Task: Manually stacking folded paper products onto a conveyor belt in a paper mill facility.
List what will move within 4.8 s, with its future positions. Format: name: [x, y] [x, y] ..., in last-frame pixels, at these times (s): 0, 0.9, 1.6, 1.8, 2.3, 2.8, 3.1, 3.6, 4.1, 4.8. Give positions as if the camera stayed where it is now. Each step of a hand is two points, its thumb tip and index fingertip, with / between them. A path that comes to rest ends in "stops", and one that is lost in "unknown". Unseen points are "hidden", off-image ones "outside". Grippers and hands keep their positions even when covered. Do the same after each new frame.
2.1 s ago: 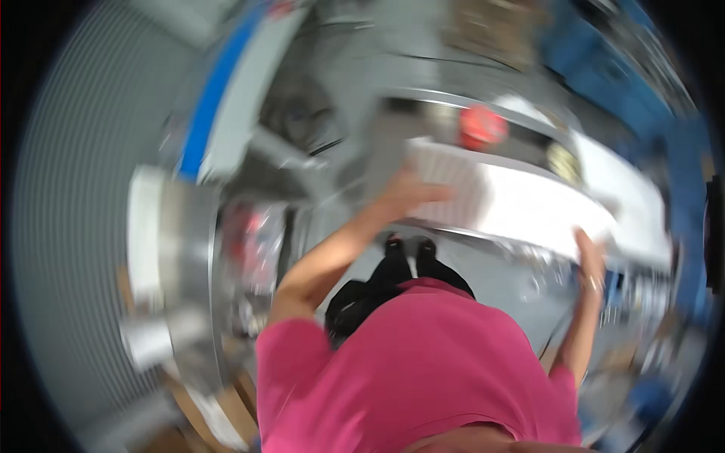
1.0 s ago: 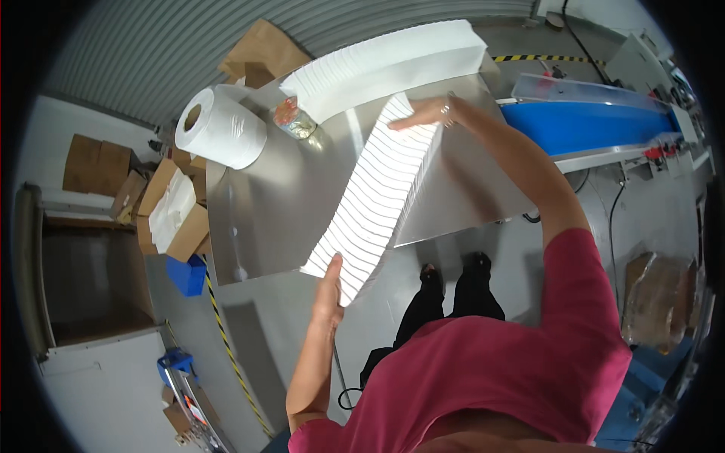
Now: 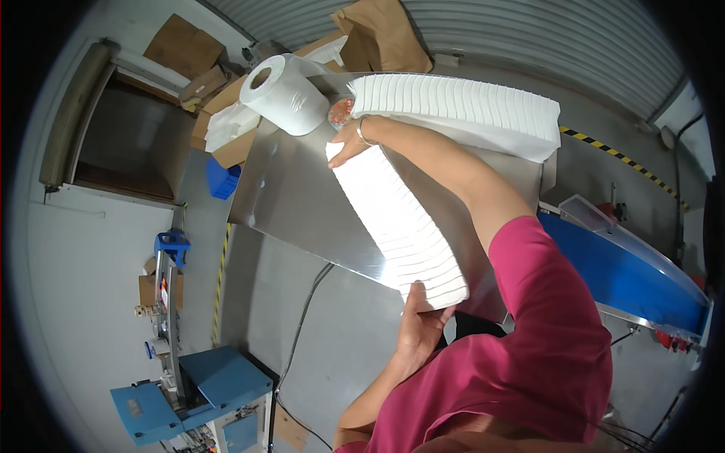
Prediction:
long stack of folded white napkins: [399, 224] [412, 209] [426, 224] [428, 222] [424, 218] [426, 219] [423, 214] [417, 212] stops
folded white napkin bundle: hidden hidden hidden hidden [577, 338] [683, 334] stops
folded white napkin bundle: hidden hidden hidden hidden hidden hidden [506, 288] [593, 261] [644, 292] [644, 292]
folded white napkin bundle: hidden hidden hidden hidden hidden hidden hidden hidden [483, 272] [623, 282]
left hand: [415, 283]/[429, 275] [426, 270]/[452, 278] [468, 284]/[478, 262] [465, 281]/[479, 267] [465, 277]/[471, 261] [458, 269]/[470, 257] [461, 273]/[473, 261] [451, 261]/[462, 246] [457, 266]/[461, 248] [448, 256]/[459, 246]
right hand: [339, 168]/[340, 140] [483, 312]/[485, 303] [486, 281]/[496, 248] [488, 277]/[502, 249] [515, 264]/[520, 260] [569, 251]/[591, 240] [480, 280]/[485, 254] [593, 249]/[611, 252] [479, 268]/[483, 249] [519, 255]/[531, 232]

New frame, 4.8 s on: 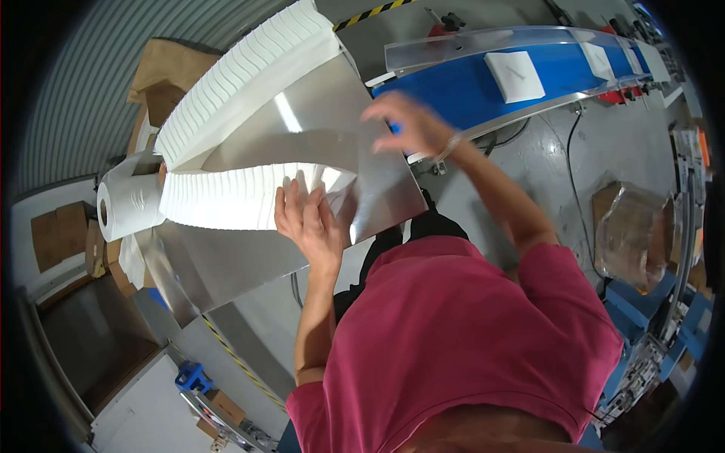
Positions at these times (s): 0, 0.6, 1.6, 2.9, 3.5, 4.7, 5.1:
long stack of folded white napkins: [255, 198] [248, 194] [243, 196] [236, 196] [233, 193] [225, 196] [225, 199]
folded white napkin bundle: hidden [451, 85] [575, 58] [575, 58] hidden hidden hidden
folded white napkin bundle: hidden hidden hidden hidden [429, 87] [566, 25] [566, 25]
folded white napkin bundle: hidden hidden hidden hidden hidden [376, 126] [472, 74]
left hand: [321, 201]/[318, 186] [307, 201]/[303, 184] [304, 203]/[301, 189] [295, 202]/[291, 185] [279, 204]/[272, 186] [275, 204]/[266, 186] [277, 203]/[273, 189]
right hand: [388, 141]/[379, 113] [457, 72]/[473, 59] [363, 158]/[349, 130] [381, 123]/[374, 92] [432, 75]/[447, 71] [387, 108]/[392, 106] [359, 140]/[348, 109]

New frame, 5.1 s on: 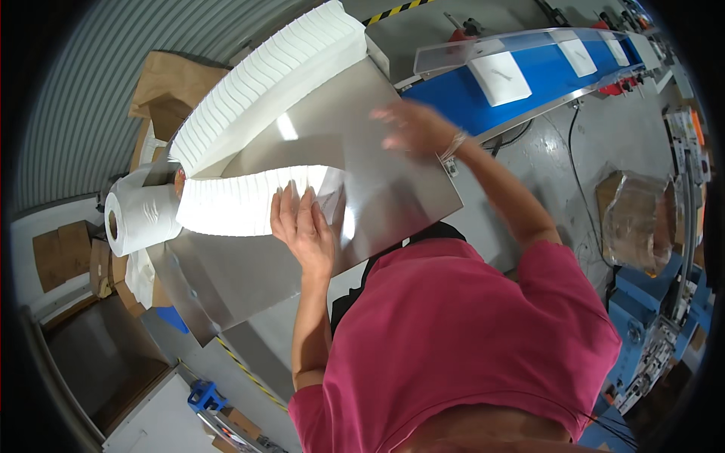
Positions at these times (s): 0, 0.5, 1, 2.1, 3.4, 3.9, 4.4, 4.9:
long stack of folded white napkins: [258, 203] [254, 201] [247, 200] [238, 199] [233, 202] [239, 201] [234, 200] [240, 203]
folded white napkin bundle: hidden [404, 131] [515, 76] [515, 76] [515, 76] hidden hidden hidden
folded white napkin bundle: hidden hidden hidden [336, 185] [595, 49] stops
folded white napkin bundle: hidden hidden hidden hidden [300, 190] [414, 117] [466, 89] [466, 89]
folded white napkin bundle: hidden hidden hidden hidden hidden hidden [283, 205] [375, 156]
left hand: [314, 207]/[311, 191] [304, 206]/[296, 187] [311, 207]/[306, 192] [299, 205]/[284, 189] [292, 210]/[290, 194] [279, 208]/[271, 191] [291, 206]/[283, 191] [269, 207]/[257, 192]
right hand: [394, 141]/[382, 111] [406, 114]/[404, 115] [351, 173]/[332, 148] [342, 168]/[339, 157] [320, 189]/[302, 166] [428, 111]/[425, 96] [316, 190]/[295, 165] [396, 127]/[400, 121]

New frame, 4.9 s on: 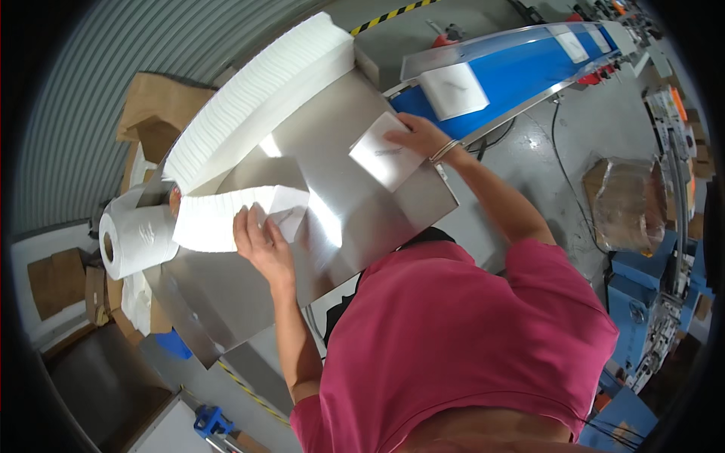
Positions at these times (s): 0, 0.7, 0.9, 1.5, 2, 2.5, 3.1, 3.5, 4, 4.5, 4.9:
long stack of folded white napkins: [238, 220] [232, 220] [225, 216] [229, 219] [218, 217] [224, 219] [212, 219] [219, 221] [215, 219] stops
folded white napkin bundle: [389, 151] [560, 26] [560, 26] [560, 26] [560, 26] [560, 26] [560, 26] hidden hidden hidden hidden
folded white napkin bundle: hidden hidden [242, 220] [438, 92] [525, 38] [525, 38] [525, 38] [525, 38] [525, 38] [525, 38] hidden
folded white napkin bundle: hidden hidden hidden hidden [270, 208] [431, 97] [461, 75] stops
folded white napkin bundle: hidden hidden hidden hidden hidden hidden [228, 227] [387, 127] [548, 36] stops
folded white napkin bundle: hidden hidden hidden hidden hidden hidden hidden hidden [256, 207] [414, 114] [483, 81]
left hand: [268, 222]/[255, 207] [276, 221]/[267, 208] [281, 221]/[273, 206] [260, 224]/[253, 210] [262, 223]/[249, 209] [253, 226]/[245, 210] [252, 224]/[240, 213] [240, 228]/[233, 214] [255, 224]/[245, 212] [235, 229]/[229, 216] [247, 225]/[241, 213]
right hand: [386, 135]/[388, 129] [302, 197]/[289, 173] [300, 204]/[286, 184] [430, 87]/[438, 67] [297, 200]/[289, 185] [419, 90]/[428, 67] [285, 199]/[283, 187] [407, 110]/[418, 97] [278, 211]/[257, 189] [421, 107]/[428, 90] [275, 204]/[255, 187]

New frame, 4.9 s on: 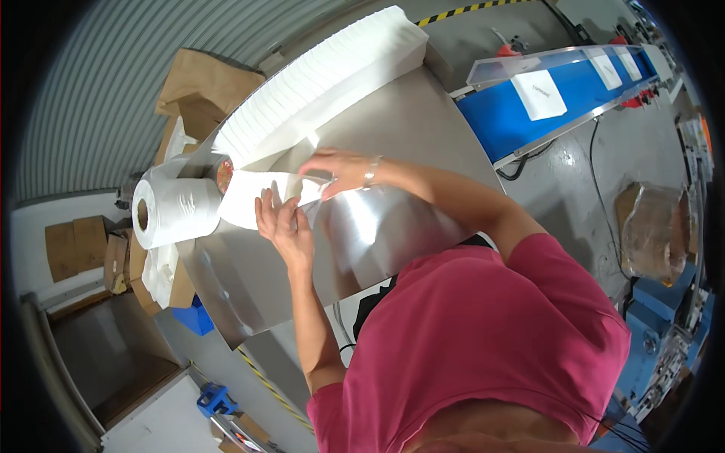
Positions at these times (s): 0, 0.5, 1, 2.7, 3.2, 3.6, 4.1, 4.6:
long stack of folded white napkins: [261, 199] [261, 204] [252, 202] [433, 165] [438, 163] [432, 161] [434, 164] [427, 161]
folded white napkin bundle: [313, 191] [463, 120] [655, 69] [655, 69] [655, 69] [655, 69] hidden hidden
folded white napkin bundle: hidden hidden hidden hidden hidden [607, 117] [567, 86] [645, 67]
left hand: [297, 210]/[293, 197] [277, 210]/[271, 196] [287, 212]/[283, 201] [453, 185]/[436, 153] [450, 193]/[455, 165] [454, 190]/[449, 166] [439, 187]/[439, 164] [440, 187]/[441, 166]
right hand: [328, 192]/[309, 172] [469, 109]/[479, 103] [321, 185]/[307, 166] [459, 164]/[450, 142] [470, 161]/[459, 138] [473, 163]/[463, 146] [514, 95]/[520, 75] [461, 160]/[448, 136]

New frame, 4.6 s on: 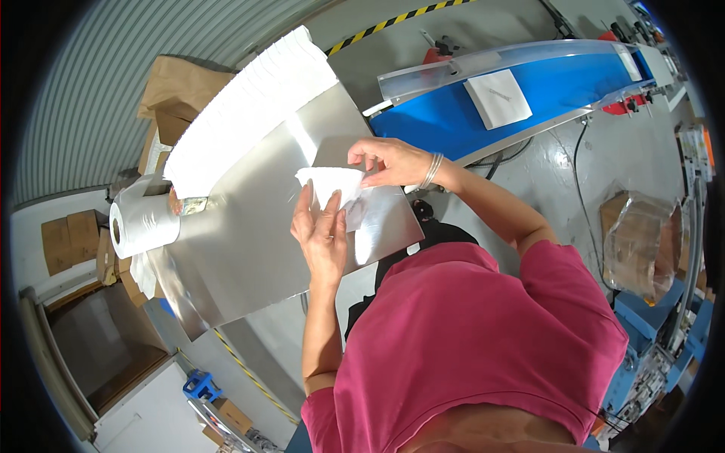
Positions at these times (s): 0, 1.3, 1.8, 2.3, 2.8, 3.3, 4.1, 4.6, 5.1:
long stack of folded white napkins: [326, 190] [314, 186] [316, 190] [306, 182] [344, 181] [398, 173] [599, 81] stops
folded white napkin bundle: [357, 195] [525, 89] [525, 89] [525, 89] [525, 89] hidden hidden hidden hidden
folded white napkin bundle: hidden [349, 185] [450, 120] [536, 91] [536, 91] hidden hidden hidden hidden
folded white napkin bundle: hidden hidden hidden [334, 184] [483, 99] [563, 80] [563, 80] hidden hidden
left hand: [341, 215]/[338, 195] [333, 211]/[332, 195] [321, 211]/[312, 192] [324, 207]/[314, 190] [325, 197]/[319, 184] [385, 159]/[383, 128] [440, 212]/[450, 188] [488, 340]/[503, 332] [541, 375]/[562, 371]
right hand: [367, 187]/[352, 162] [359, 191]/[340, 171] [458, 100]/[467, 91] [344, 187]/[330, 169] [479, 88]/[492, 69] [403, 150]/[396, 136] [485, 179]/[507, 173] [510, 405]/[518, 405] [529, 415]/[537, 419]

